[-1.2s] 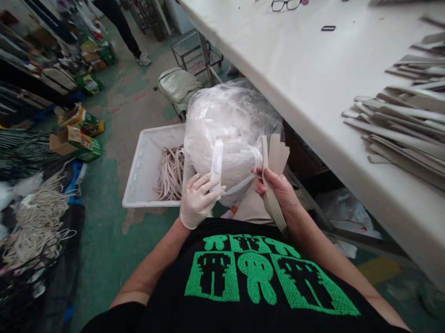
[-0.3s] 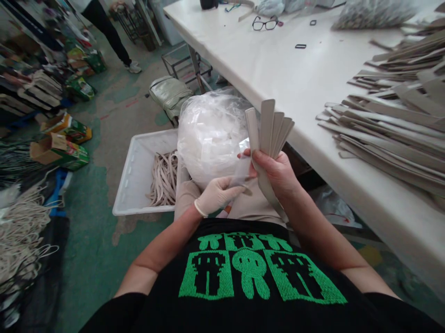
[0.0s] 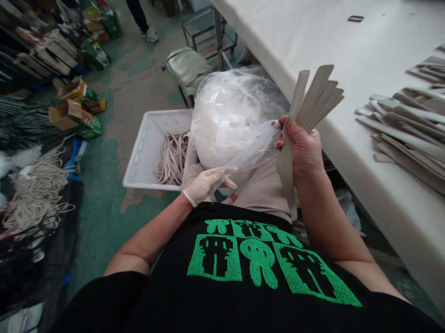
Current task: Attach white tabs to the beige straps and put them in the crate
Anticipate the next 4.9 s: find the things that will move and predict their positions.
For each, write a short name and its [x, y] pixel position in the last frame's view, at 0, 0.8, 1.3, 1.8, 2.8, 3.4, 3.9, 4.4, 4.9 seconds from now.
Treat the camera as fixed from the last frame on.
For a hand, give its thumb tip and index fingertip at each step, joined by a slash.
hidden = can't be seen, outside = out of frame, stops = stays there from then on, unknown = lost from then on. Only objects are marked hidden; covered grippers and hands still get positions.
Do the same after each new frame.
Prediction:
bundle of beige straps: [300, 125] [238, 126] [221, 171] [217, 182] [226, 175] [212, 174] [233, 178] [265, 168] [246, 207]
single beige strap: hidden hidden hidden hidden [199, 184] [190, 179] [209, 183] [224, 178] [219, 188]
translucent white strip: [250, 153] [201, 158] [150, 187] [178, 188] [172, 181] hidden hidden hidden hidden
left hand: [227, 173]/[234, 172] [180, 189]/[185, 192] [157, 178]/[159, 176] [192, 174]/[194, 177] [191, 179]/[194, 178] [200, 178]/[204, 178] [195, 175]/[197, 171] [193, 176]/[198, 170] [197, 178]/[203, 175]
right hand: [287, 118]/[283, 120] [223, 130]/[222, 136] [212, 177]/[219, 187] [212, 190]/[220, 200] [213, 187]/[207, 182] [214, 185]/[208, 179] [222, 188]/[216, 182] [249, 182]/[240, 176] [239, 202]/[233, 202]

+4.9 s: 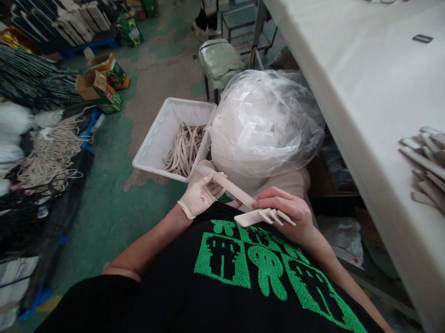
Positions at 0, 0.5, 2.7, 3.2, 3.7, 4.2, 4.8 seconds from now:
bundle of beige straps: [264, 217] [249, 190] [297, 154] [301, 179] [211, 187] [263, 177] [250, 162]
single beige strap: [235, 191] [217, 182] [251, 181] [209, 194] hidden hidden hidden
translucent white strip: hidden hidden hidden hidden hidden [245, 136] [235, 173]
left hand: [212, 174]/[219, 173] [222, 182]/[233, 185] [241, 196]/[239, 201] [199, 157]/[201, 163] unknown
right hand: [258, 211]/[251, 209] [240, 194]/[238, 195] [269, 159]/[266, 160] [274, 179]/[274, 179] [204, 194]/[201, 194] [252, 178]/[246, 178] [237, 169]/[239, 174]

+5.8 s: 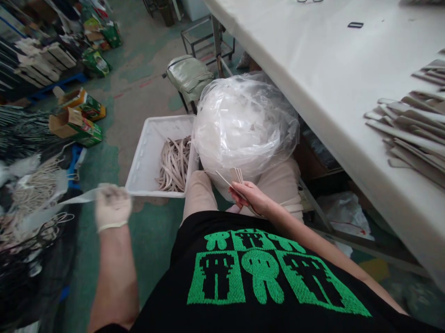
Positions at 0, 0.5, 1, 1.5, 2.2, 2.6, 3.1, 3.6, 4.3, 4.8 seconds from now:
bundle of beige straps: [239, 180] [233, 191] [224, 190] [225, 185] [227, 182] [227, 183] [239, 185] [251, 188] [237, 200] [267, 200]
single beige strap: hidden [216, 191] [209, 188] [204, 188] [195, 185] [197, 185] [215, 190] [223, 193] [206, 189] [220, 211]
translucent white strip: [73, 201] [194, 184] [186, 192] [181, 188] [169, 181] [169, 184] hidden hidden hidden hidden
left hand: [109, 188]/[119, 182] [191, 184]/[195, 182] [201, 185]/[205, 183] [206, 186]/[208, 186] [205, 185]/[209, 185] [204, 184]/[208, 183] [200, 184]/[202, 181] [199, 183]/[199, 179] [216, 189]/[221, 188] [183, 179]/[191, 175]
right hand: [230, 184]/[229, 193] [224, 195]/[233, 200] [219, 193]/[227, 197] [223, 193]/[218, 190] [222, 190]/[215, 181] [222, 190]/[216, 180] [226, 193]/[220, 182] [236, 198]/[234, 202] [230, 199]/[222, 200] [249, 212]/[249, 218]

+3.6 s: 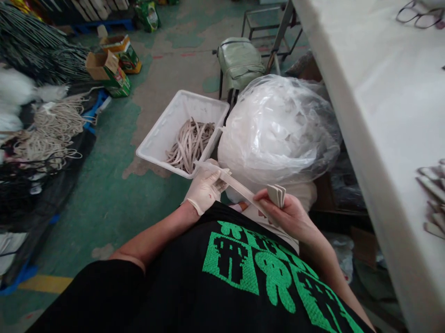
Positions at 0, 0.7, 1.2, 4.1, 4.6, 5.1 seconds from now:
bundle of beige straps: [277, 195] [258, 201] [293, 213] hidden hidden [318, 202]
single beige strap: [242, 190] [227, 179] [230, 205] hidden hidden hidden
left hand: [220, 171]/[221, 168] [235, 184]/[239, 184] [200, 161]/[208, 160] [265, 138]/[269, 130] [278, 148]/[276, 150] [247, 142]/[244, 143]
right hand: [258, 200]/[252, 202] [251, 198]/[243, 196] [271, 217]/[265, 223] unknown

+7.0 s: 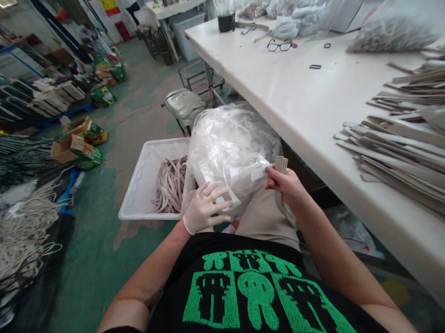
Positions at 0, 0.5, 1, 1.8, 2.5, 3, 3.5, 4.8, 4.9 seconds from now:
bundle of beige straps: [281, 170] [258, 185] [254, 185] [234, 175] [214, 179] [203, 180] [199, 209] [201, 214] [203, 214]
translucent white strip: [247, 176] [241, 185] [242, 206] [227, 200] [213, 202] [204, 208] [97, 226] [175, 209] [174, 208]
left hand: [226, 216]/[229, 204] [239, 198]/[238, 194] [238, 216]/[240, 225] [230, 211]/[231, 211] [215, 198]/[218, 196] [210, 222]/[218, 224] [48, 222]/[49, 220] [191, 212]/[190, 213] [191, 211]/[190, 212]
right hand: [263, 168]/[267, 170] [243, 188]/[251, 197] [239, 187]/[239, 192] [218, 182]/[221, 187] [201, 185]/[207, 190] [193, 189]/[198, 193] [188, 221]/[192, 224] [195, 219]/[199, 225] [198, 219]/[203, 224]

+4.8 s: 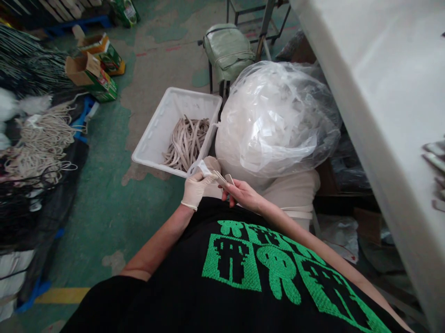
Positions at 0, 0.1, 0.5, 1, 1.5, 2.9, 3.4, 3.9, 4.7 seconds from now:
bundle of beige straps: [227, 181] [228, 182] [232, 183] [227, 177] [232, 176] [250, 175] [272, 185] [280, 176] [329, 207]
single beige strap: hidden hidden [219, 181] [217, 177] [213, 172] [225, 172] [242, 184] [247, 185] [240, 196]
translucent white strip: [200, 167] [199, 167] [197, 169] [203, 168] [190, 160] hidden hidden hidden hidden
left hand: [217, 176]/[213, 176] [216, 175]/[212, 175] [207, 166]/[208, 168] [213, 169]/[213, 166] [215, 167]/[216, 167] [227, 170]/[230, 171] [226, 168]/[232, 166] [229, 171]/[235, 167] unknown
right hand: [220, 184]/[220, 190] [222, 185]/[224, 191] [225, 190]/[230, 192] [222, 185]/[225, 186] [230, 185]/[224, 172] [242, 182]/[235, 173] [250, 188]/[248, 190] [263, 175]/[255, 170] [298, 209]/[290, 213]

